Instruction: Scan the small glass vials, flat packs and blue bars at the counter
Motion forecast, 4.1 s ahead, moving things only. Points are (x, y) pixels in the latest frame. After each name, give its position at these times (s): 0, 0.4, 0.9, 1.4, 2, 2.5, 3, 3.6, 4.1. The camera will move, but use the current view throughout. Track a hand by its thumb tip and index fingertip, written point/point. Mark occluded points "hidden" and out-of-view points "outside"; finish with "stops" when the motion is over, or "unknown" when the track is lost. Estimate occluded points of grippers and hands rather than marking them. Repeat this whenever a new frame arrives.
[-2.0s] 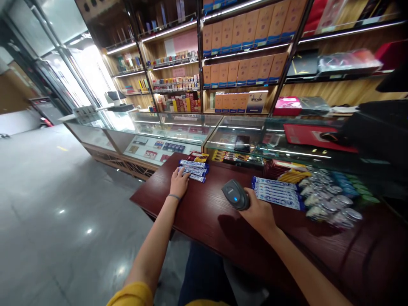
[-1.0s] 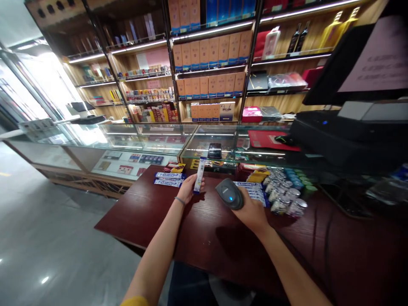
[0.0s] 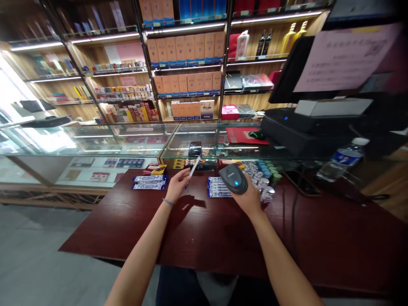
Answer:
gray handheld barcode scanner: (233, 178) (255, 174) (262, 173) (261, 173) (225, 180) (196, 198) (194, 202) (201, 198) (197, 204)
blue and white wrapped bar: (193, 168) (225, 178) (230, 179) (228, 179) hidden hidden hidden hidden hidden
blue and white wrapped bar: (148, 187) (148, 187) (148, 187) (148, 187) (148, 187) (152, 187) (156, 191) (162, 184) (165, 186)
left hand: (191, 177)/(190, 170) (215, 183)/(220, 178) (221, 184)/(227, 180) (221, 184)/(225, 180) (175, 183)/(178, 179) (150, 191)/(153, 186) (153, 195)/(156, 189) (160, 182)/(163, 181) (163, 183)/(166, 183)
right hand: (230, 186)/(237, 177) (248, 181)/(258, 173) (253, 180)/(265, 173) (252, 179)/(264, 174) (220, 187)/(227, 178) (199, 202)/(199, 194) (199, 206)/(197, 197) (204, 202)/(204, 191) (202, 209)/(200, 203)

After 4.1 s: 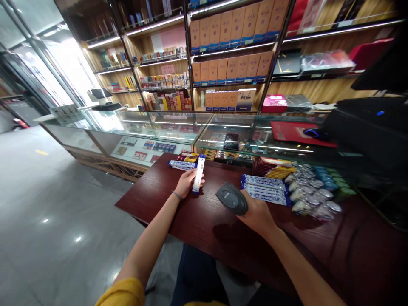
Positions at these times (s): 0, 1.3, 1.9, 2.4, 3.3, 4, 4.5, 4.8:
gray handheld barcode scanner: (232, 199) (343, 182) (347, 182) (321, 179) (234, 190) (237, 192) (241, 192) (247, 190)
blue and white wrapped bar: (199, 173) (268, 180) (269, 180) (267, 180) hidden hidden hidden hidden
blue and white wrapped bar: (182, 167) (182, 167) (182, 167) (182, 167) (185, 169) (186, 172) (198, 180) (203, 172)
left hand: (198, 171)/(199, 171) (260, 189)/(267, 185) (262, 190)/(270, 186) (243, 178)/(247, 175) (185, 172)/(188, 170) (184, 172)/(186, 167) (193, 181)/(196, 177) (197, 172)/(200, 172)
right hand: (237, 205)/(235, 198) (320, 186)/(332, 181) (322, 185)/(335, 182) (301, 185)/(314, 178) (236, 197)/(238, 188) (237, 198)/(239, 188) (240, 199)/(243, 190) (246, 197)/(249, 186)

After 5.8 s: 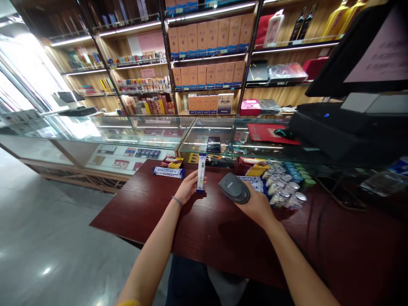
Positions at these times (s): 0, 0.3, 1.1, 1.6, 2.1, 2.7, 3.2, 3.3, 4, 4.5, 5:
gray handheld barcode scanner: (234, 188) (260, 179) (309, 176) (306, 176) (287, 176) (229, 186) (218, 192) (218, 193) (239, 187) (235, 188) (224, 197)
blue and white wrapped bar: (201, 173) (207, 169) (247, 179) (247, 179) (248, 179) hidden hidden hidden hidden hidden hidden
blue and white wrapped bar: (168, 172) (168, 172) (168, 172) (168, 172) (168, 172) (168, 172) (171, 174) (171, 174) (191, 165) (188, 170) (184, 170)
left hand: (200, 177)/(201, 171) (207, 176)/(206, 167) (242, 192)/(248, 188) (242, 193)/(248, 188) (230, 182)/(234, 175) (174, 176)/(177, 167) (167, 176)/(172, 170) (166, 176)/(172, 172) (194, 168)/(191, 164) (189, 171)/(185, 173) (185, 171)/(182, 171)
right hand: (235, 197)/(236, 185) (253, 187)/(261, 177) (289, 180)/(303, 174) (287, 180)/(298, 175) (270, 182)/(283, 173) (226, 193)/(230, 183) (218, 199)/(219, 190) (218, 199)/(219, 190) (235, 193)/(240, 183) (235, 196)/(237, 186) (227, 203)/(227, 199)

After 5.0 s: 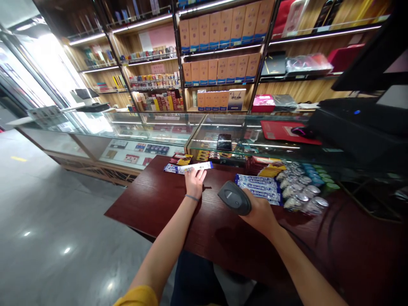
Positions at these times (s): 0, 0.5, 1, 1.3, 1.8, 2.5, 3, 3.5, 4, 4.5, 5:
gray handheld barcode scanner: (235, 197) (261, 184) (320, 182) (334, 184) (328, 183) (280, 179) (236, 188) (232, 192) (249, 187) (259, 187) (260, 186)
blue and white wrapped bar: (194, 167) (199, 168) (250, 167) (267, 179) (268, 179) hidden hidden hidden hidden hidden hidden
blue and white wrapped bar: hidden hidden (179, 167) (179, 167) (179, 167) (179, 167) (182, 169) (181, 171) (191, 159) (208, 169) (209, 170)
left hand: (195, 168)/(192, 168) (198, 164)/(197, 162) (247, 173)/(249, 165) (257, 183)/(263, 177) (264, 184)/(265, 180) (213, 170)/(215, 164) (178, 173)/(180, 164) (178, 173)/(182, 169) (193, 160)/(191, 157) (209, 166)/(206, 165) (207, 168)/(204, 170)
right hand: (238, 203)/(239, 199) (255, 193)/(262, 181) (298, 185)/(315, 178) (307, 185)/(329, 176) (303, 185)/(324, 178) (266, 185)/(281, 174) (234, 194)/(238, 185) (232, 198)/(235, 190) (243, 195)/(250, 184) (250, 193)/(260, 182) (251, 193)/(262, 183)

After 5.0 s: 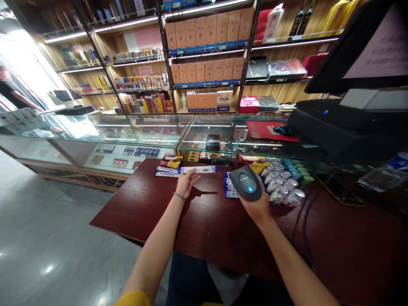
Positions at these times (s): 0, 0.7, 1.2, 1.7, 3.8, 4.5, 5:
gray handheld barcode scanner: (245, 183) (228, 189) (242, 182) (255, 178) (284, 175) (221, 192) (224, 190)
blue and white wrapped bar: (198, 170) (196, 165) (193, 168) (196, 178) (248, 175) hidden hidden
left hand: (196, 169)/(194, 171) (191, 165)/(191, 167) (188, 166)/(191, 164) (194, 167)/(201, 164) (220, 171)/(221, 163) (166, 177)/(167, 172) (168, 172)/(170, 173)
right hand: (238, 190)/(247, 180) (230, 197)/(231, 188) (238, 190)/(243, 181) (246, 187)/(255, 175) (267, 181)/(280, 172) (224, 199)/(224, 191) (226, 196)/(228, 188)

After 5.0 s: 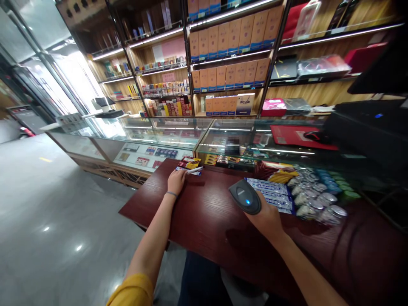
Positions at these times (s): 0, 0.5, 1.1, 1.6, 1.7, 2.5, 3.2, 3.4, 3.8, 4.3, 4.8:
gray handheld barcode scanner: (245, 196) (263, 191) (255, 195) (272, 190) (276, 189) (329, 186) (321, 185) (312, 186) (272, 188) (251, 195) (256, 194)
blue and white wrapped bar: (192, 171) (220, 166) (220, 170) (226, 165) (227, 169) (272, 184) (270, 184) (268, 184) hidden hidden hidden
left hand: (187, 173)/(189, 174) (220, 167)/(220, 167) (218, 172)/(218, 173) (222, 175)/(219, 167) (222, 176)/(218, 164) (260, 191)/(265, 180) (262, 194)/(266, 183) (255, 187)/(257, 176) (195, 174)/(199, 166) (184, 174)/(187, 169) (189, 171)/(191, 168)
right hand: (247, 203)/(249, 194) (259, 199)/(265, 190) (256, 205)/(258, 193) (266, 198)/(274, 189) (269, 197)/(279, 189) (311, 191)/(325, 184) (304, 191)/(319, 181) (295, 191)/(307, 184) (264, 195)/(272, 185) (249, 202)/(252, 193) (253, 200)/(257, 190)

